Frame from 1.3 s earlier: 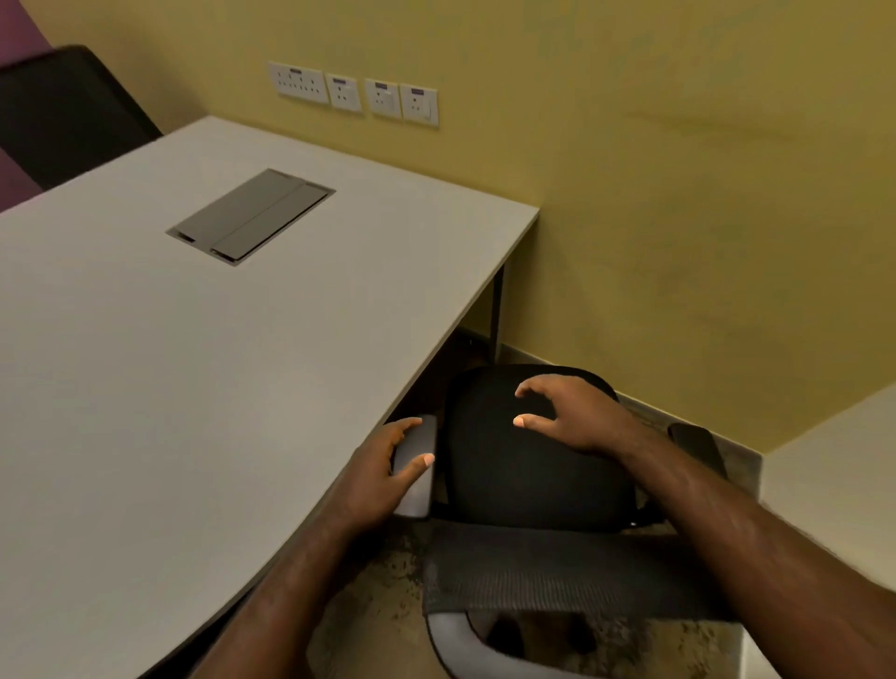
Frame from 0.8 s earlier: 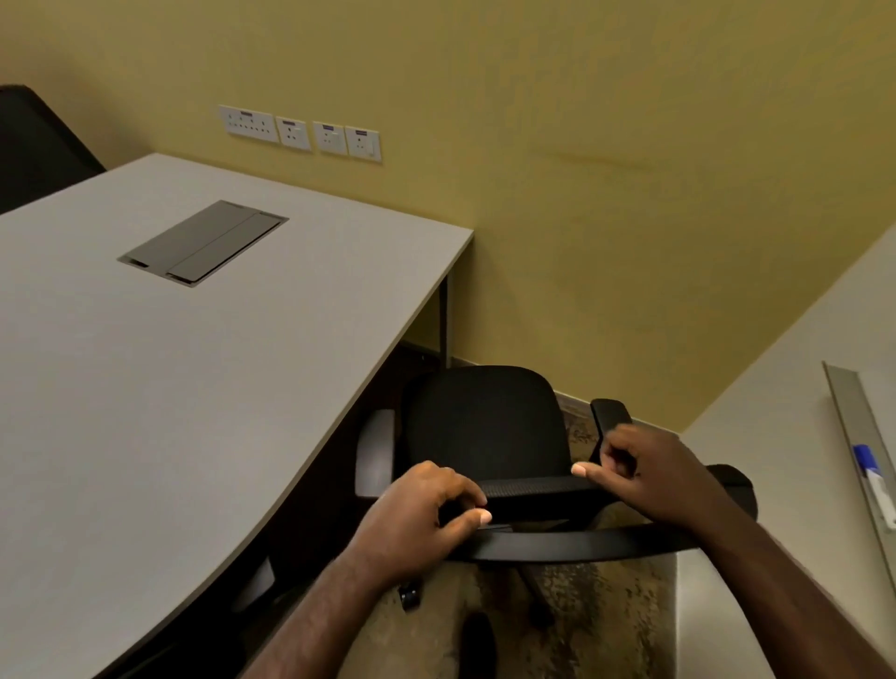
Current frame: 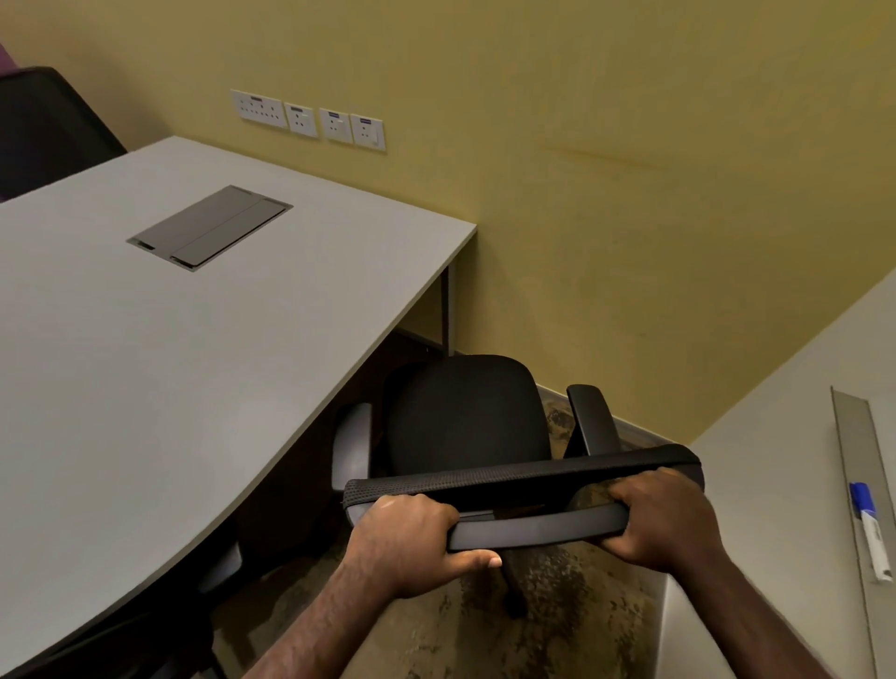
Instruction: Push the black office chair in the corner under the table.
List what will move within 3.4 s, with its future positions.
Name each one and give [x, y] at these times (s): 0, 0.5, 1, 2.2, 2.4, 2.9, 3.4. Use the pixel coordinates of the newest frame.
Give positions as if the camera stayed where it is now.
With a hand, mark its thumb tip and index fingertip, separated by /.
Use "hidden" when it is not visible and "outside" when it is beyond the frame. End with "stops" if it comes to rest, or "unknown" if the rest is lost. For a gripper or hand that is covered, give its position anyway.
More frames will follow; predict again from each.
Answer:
black office chair with grey back handle: [504, 469] [491, 418] [461, 377] [459, 306] [453, 294] [439, 281] [442, 270]
left hand: [501, 565]/[440, 541] [510, 476]/[452, 474] [487, 410]/[435, 419] [486, 300]/[446, 329] [480, 287]/[443, 316] [467, 265]/[434, 294] [463, 257]/[435, 283]
right hand: [594, 540]/[627, 525] [578, 444]/[600, 431] [544, 375]/[555, 368] [511, 275]/[519, 263] [504, 261]/[510, 251] [485, 245]/[490, 237] [478, 245]/[489, 228]

